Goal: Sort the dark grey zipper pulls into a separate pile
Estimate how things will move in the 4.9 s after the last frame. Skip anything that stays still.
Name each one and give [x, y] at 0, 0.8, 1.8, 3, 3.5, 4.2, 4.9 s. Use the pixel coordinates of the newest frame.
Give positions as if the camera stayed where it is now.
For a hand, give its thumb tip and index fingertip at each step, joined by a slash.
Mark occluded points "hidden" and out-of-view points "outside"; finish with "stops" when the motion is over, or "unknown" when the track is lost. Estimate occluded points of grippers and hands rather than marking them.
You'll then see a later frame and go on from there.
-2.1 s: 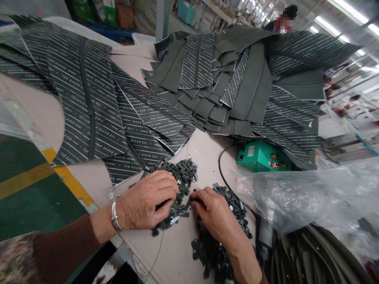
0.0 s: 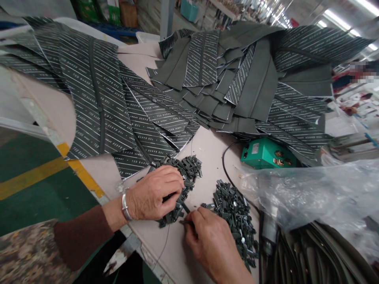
dark grey zipper pull: hidden hidden hidden hidden hidden [181, 195] [203, 201]
left hand: [178, 192]/[181, 197] [172, 180]/[183, 184] [170, 178]/[184, 178] stops
right hand: [194, 225]/[187, 226] [178, 205]/[173, 203] [199, 203]/[198, 194] [199, 198]/[194, 200] [187, 208]/[187, 192] [186, 200]/[179, 196] [204, 207]/[206, 222]

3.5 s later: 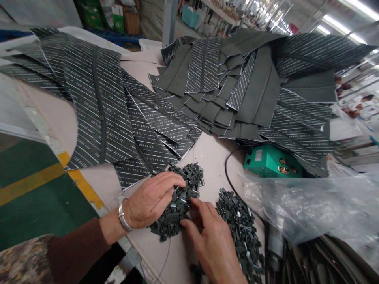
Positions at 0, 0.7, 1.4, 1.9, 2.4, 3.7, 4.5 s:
dark grey zipper pull: hidden [183, 206] [206, 212] hidden hidden hidden hidden
right hand: [189, 219]/[189, 201] [189, 211]/[181, 207] [207, 220]/[210, 237] [195, 227]/[188, 214] [188, 222]/[181, 213] [241, 239]/[240, 234] [186, 237]/[181, 238]

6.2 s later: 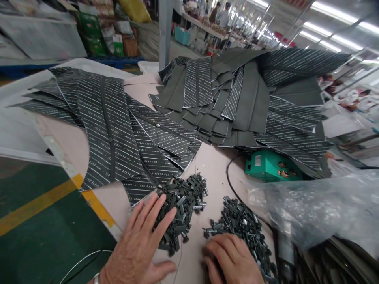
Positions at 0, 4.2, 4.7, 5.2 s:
right hand: [212, 255]/[205, 248] [204, 178]/[202, 179] [216, 173]/[210, 167] [197, 180]/[190, 178]

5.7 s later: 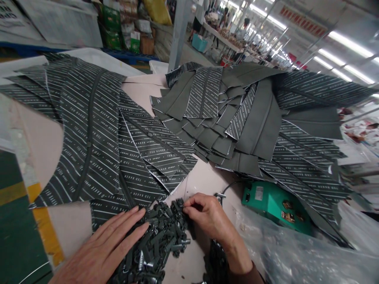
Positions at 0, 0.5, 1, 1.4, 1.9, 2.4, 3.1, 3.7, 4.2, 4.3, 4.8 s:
dark grey zipper pull: [181, 206] [218, 196] hidden hidden hidden hidden hidden hidden hidden hidden hidden
dark grey zipper pull: hidden hidden hidden hidden hidden hidden hidden [192, 220] [195, 217] [204, 213] hidden
right hand: [187, 210]/[185, 212] [216, 204]/[213, 197] [185, 214]/[172, 209] [189, 213]/[185, 211] [201, 209]/[196, 199] [185, 206]/[178, 199] [196, 230]/[184, 222] [201, 217]/[199, 222] [206, 220]/[197, 219] [215, 215]/[207, 211] [189, 223]/[183, 223]

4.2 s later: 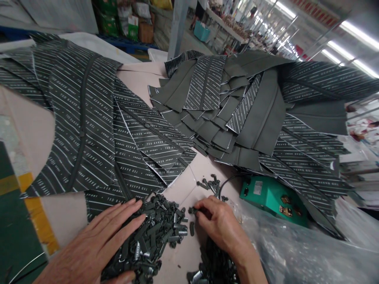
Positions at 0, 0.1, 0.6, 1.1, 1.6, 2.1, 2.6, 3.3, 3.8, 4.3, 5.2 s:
dark grey zipper pull: [193, 210] [202, 206] hidden hidden hidden hidden hidden hidden hidden hidden hidden
dark grey zipper pull: hidden hidden [179, 209] [203, 192] hidden hidden hidden hidden hidden hidden hidden
dark grey zipper pull: hidden hidden hidden [183, 218] [183, 219] [192, 225] [206, 214] [206, 214] hidden hidden hidden
right hand: [204, 213]/[195, 212] [213, 208]/[205, 204] [186, 215]/[181, 215] [204, 201]/[204, 201] [193, 231]/[184, 230] [208, 228]/[199, 228] [187, 249]/[181, 234] [207, 251]/[193, 253] [187, 224]/[176, 219] [186, 227]/[181, 212] [184, 227]/[179, 225]

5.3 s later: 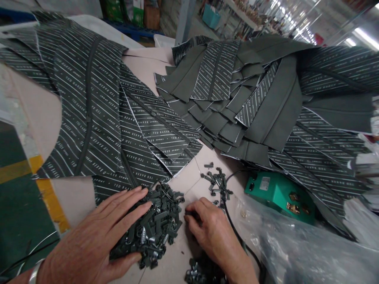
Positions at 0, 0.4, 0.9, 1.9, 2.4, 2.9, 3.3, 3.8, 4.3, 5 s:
dark grey zipper pull: hidden hidden hidden hidden [179, 206] [181, 209] [186, 212] [186, 216] [211, 205] hidden
right hand: [191, 218]/[186, 217] [196, 227]/[190, 219] [179, 245]/[173, 241] [208, 264]/[196, 259] [184, 215]/[179, 204] [187, 218]/[182, 214] [191, 218]/[195, 223] [194, 222]/[183, 217] [215, 210]/[211, 205] [186, 221]/[176, 215]

